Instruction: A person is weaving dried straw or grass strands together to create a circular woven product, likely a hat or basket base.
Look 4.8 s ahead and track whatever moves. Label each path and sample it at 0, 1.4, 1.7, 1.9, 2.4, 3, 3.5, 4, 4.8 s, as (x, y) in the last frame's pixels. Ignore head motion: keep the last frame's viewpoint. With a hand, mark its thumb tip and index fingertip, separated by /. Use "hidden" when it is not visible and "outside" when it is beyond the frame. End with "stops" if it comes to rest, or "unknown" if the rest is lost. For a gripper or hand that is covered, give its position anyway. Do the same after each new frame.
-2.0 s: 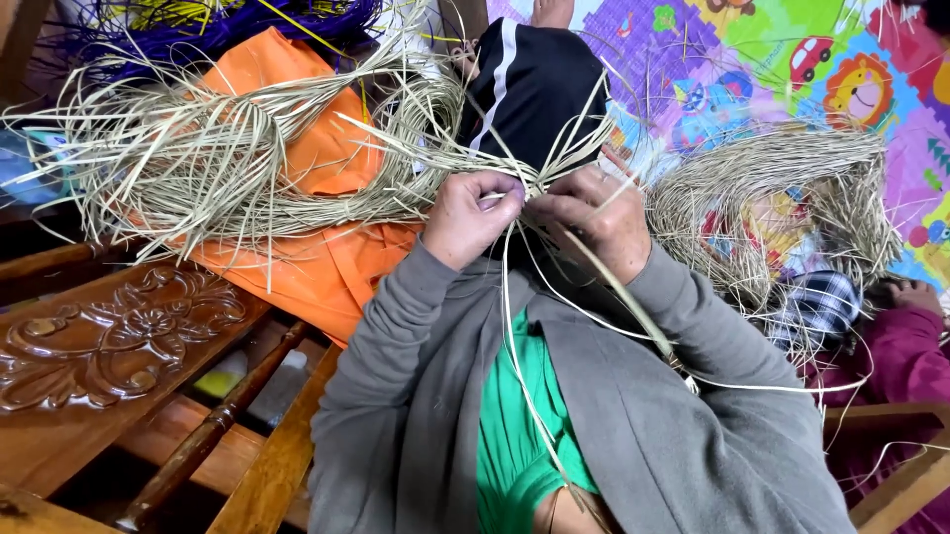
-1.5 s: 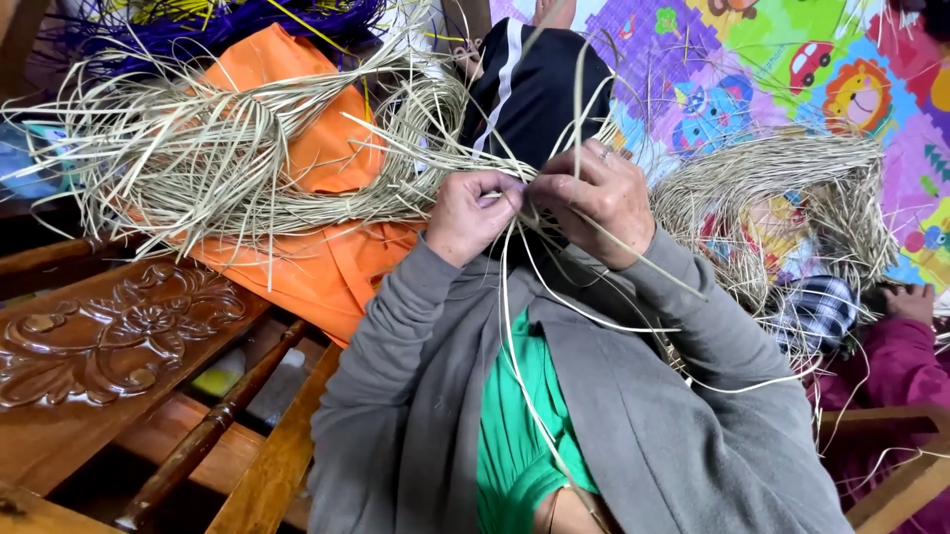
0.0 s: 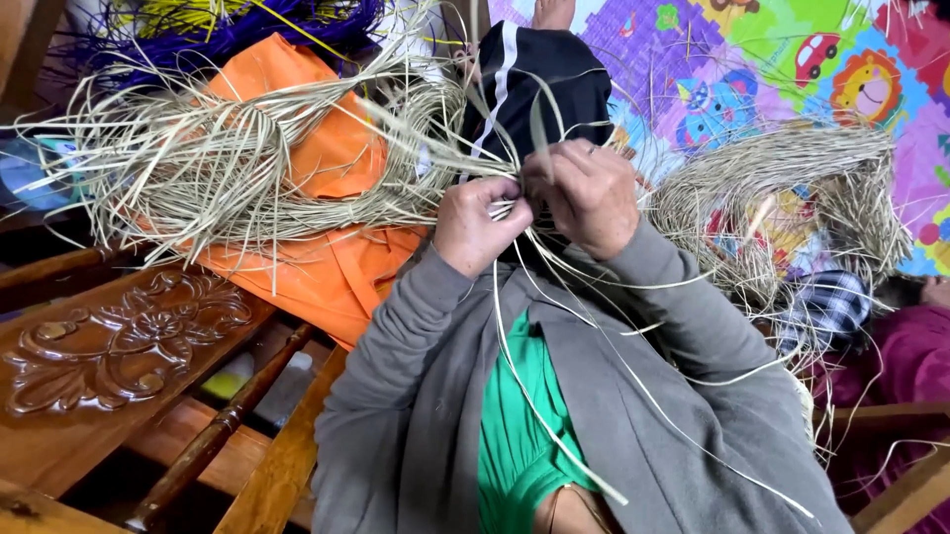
small woven straw piece with loose ends: (525, 190) (542, 210) (527, 182) (516, 166) (516, 183) stops
left hand: (523, 203)/(520, 201) (544, 214)/(532, 215) (521, 189)/(517, 193) (513, 176)/(510, 183) (502, 161)/(509, 186) (503, 161)/(511, 183) (506, 162)/(514, 175) (500, 168)/(507, 171) (499, 165)/(507, 172)

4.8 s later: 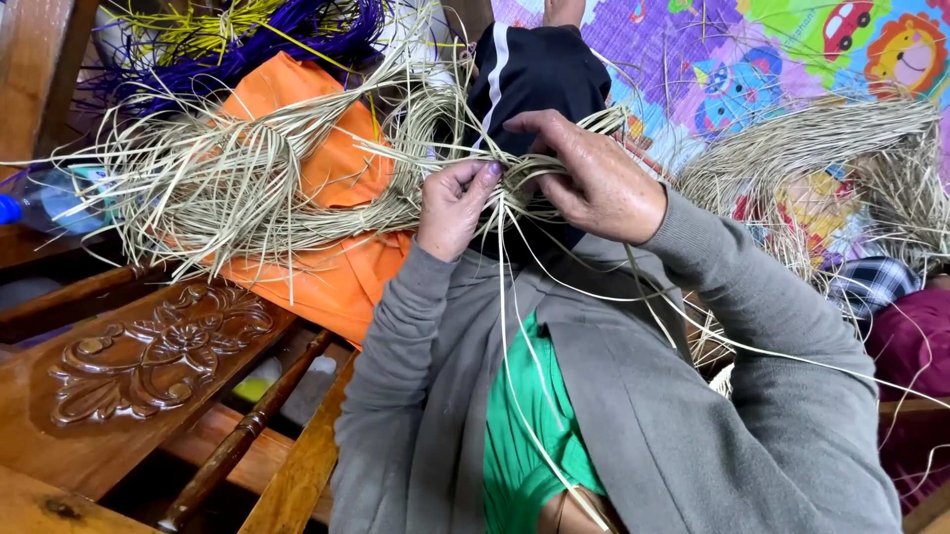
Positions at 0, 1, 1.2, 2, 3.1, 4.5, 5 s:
small woven straw piece with loose ends: (512, 181) (529, 191) (522, 170) (539, 180) (524, 170) (533, 204) (537, 200)
left hand: (494, 166)/(503, 173) (527, 194)/(521, 210) (523, 183)/(518, 189) (542, 195)/(534, 196) (528, 189)/(528, 183) (518, 209)/(522, 209) (518, 206)/(522, 199)
right hand: (548, 176)/(513, 127) (539, 282)/(532, 285) (572, 255)/(575, 257) (563, 219)/(554, 208) (543, 174)/(552, 173) (533, 238)/(549, 219) (540, 219)/(548, 221)

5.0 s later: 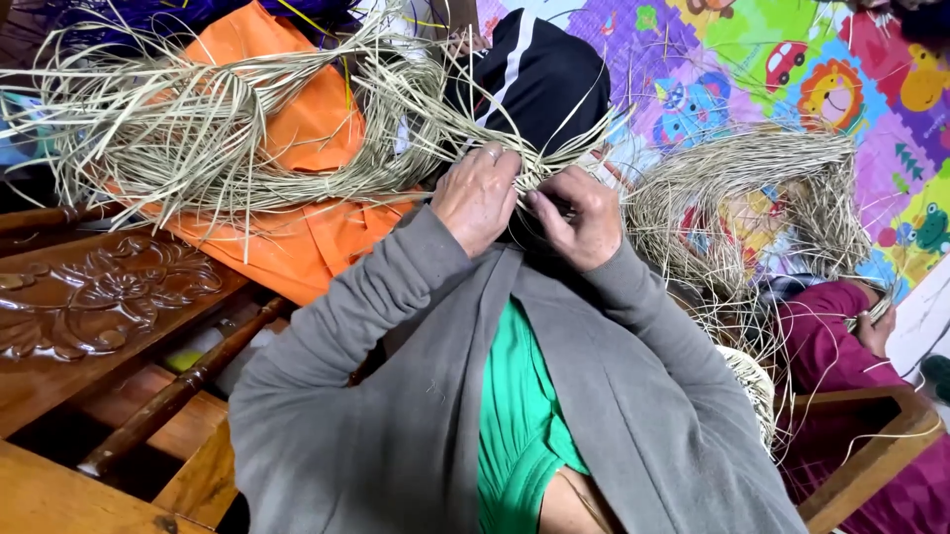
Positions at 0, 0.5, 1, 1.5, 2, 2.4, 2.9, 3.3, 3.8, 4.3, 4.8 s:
left hand: (508, 179)/(512, 173) (526, 186)/(521, 187) (521, 190)/(522, 190) (524, 187)/(521, 187) (520, 182)/(516, 187) (522, 181)/(522, 185) (523, 184)/(524, 183) (521, 189)/(519, 190) (517, 185)/(525, 185) (526, 193)/(525, 187) (526, 185)/(528, 181)
right hand: (531, 194)/(538, 197) (546, 189)/(550, 191) (544, 202)/(551, 200) (548, 196)/(547, 197) (877, 157)/(821, 219) (735, 130)/(651, 126) (537, 193)/(536, 169) (527, 180)/(535, 167) (539, 201)/(538, 200) (544, 160)/(547, 145) (538, 185)/(542, 152)

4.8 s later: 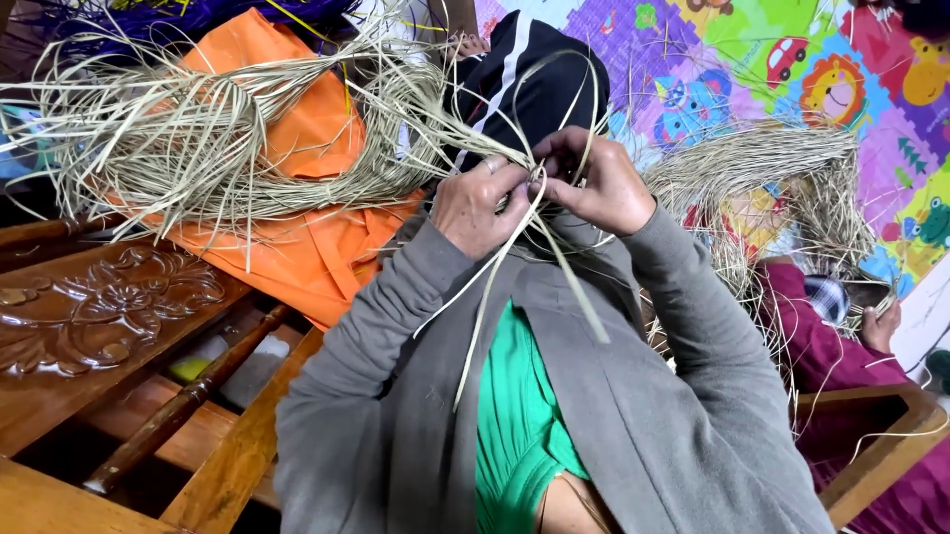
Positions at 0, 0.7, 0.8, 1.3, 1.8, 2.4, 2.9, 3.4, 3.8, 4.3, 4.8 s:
small woven straw piece with loose ends: (531, 175) (526, 180) (525, 183) (530, 180) (529, 179) (525, 175) (523, 176) (510, 163) (505, 158) (500, 155) (488, 148)
left hand: (524, 188)/(526, 185) (518, 185)/(516, 189) (515, 183)/(514, 190) (525, 189)/(520, 193) (524, 179)/(518, 179) (513, 166)/(501, 183) (523, 181)/(504, 186) (509, 176)/(495, 173) (508, 174)/(497, 171) (502, 170)/(492, 167) (487, 161)/(482, 153)
right hand: (536, 188)/(539, 155) (539, 197)/(548, 191) (538, 209)/(543, 203) (542, 201)/(537, 196) (544, 204)/(548, 195) (737, 197)/(716, 191) (692, 251)/(693, 230) (533, 162)/(544, 152) (527, 161)/(540, 157) (505, 196)/(529, 108) (514, 194)/(507, 126)

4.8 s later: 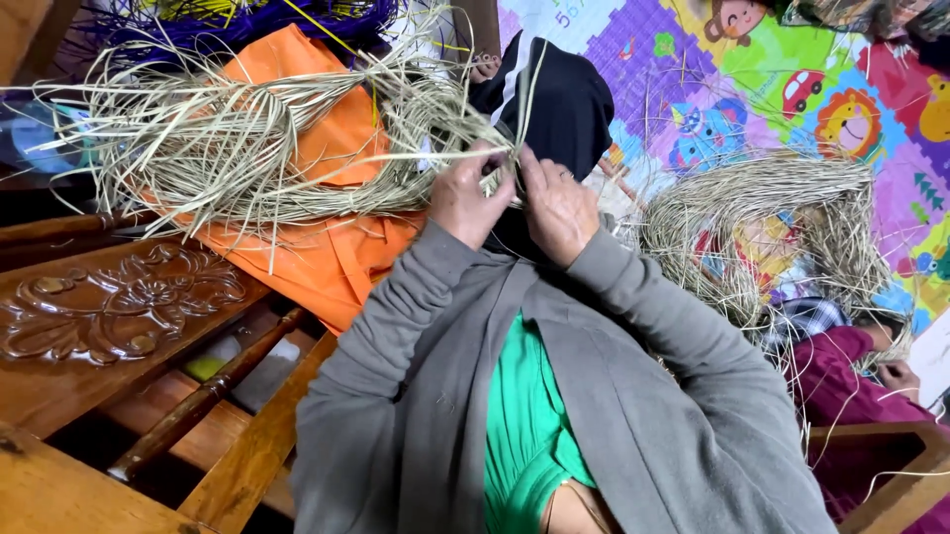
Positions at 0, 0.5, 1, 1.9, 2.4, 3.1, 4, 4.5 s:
small woven straw piece with loose ends: (508, 163) (492, 175) (505, 230) (508, 241) stops
bundle of loose dried straw: (395, 190) (395, 190) (395, 190) (395, 190) (395, 190) (425, 126) (411, 136) (417, 138)
left hand: (506, 176)/(502, 168) (501, 179)/(481, 164) (496, 187)/(491, 190) (203, 280)/(395, 96) (443, 34)/(453, 39) (459, 143)/(447, 121) (436, 142)/(439, 163) (441, 164)/(437, 151)
right hand: (530, 209)/(526, 144) (535, 238)/(524, 163) (560, 228)/(519, 206) (541, 174)/(526, 80) (519, 109)/(522, 70) (733, 443)/(724, 440) (464, 129)/(452, 122) (444, 137)/(438, 130)

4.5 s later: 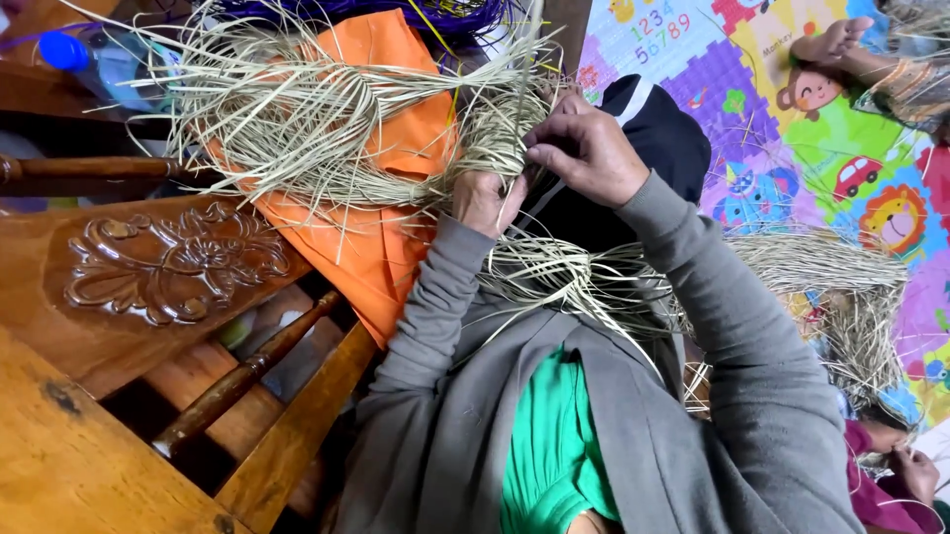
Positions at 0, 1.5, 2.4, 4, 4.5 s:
bundle of loose dried straw: (493, 145) (481, 186) stops
single long straw strand: hidden hidden (689, 309) outside (873, 110)
left hand: (522, 179)/(520, 165) (412, 127)/(418, 107) (670, 313)/(677, 303) (646, 144)/(642, 140) (533, 113)/(530, 108)

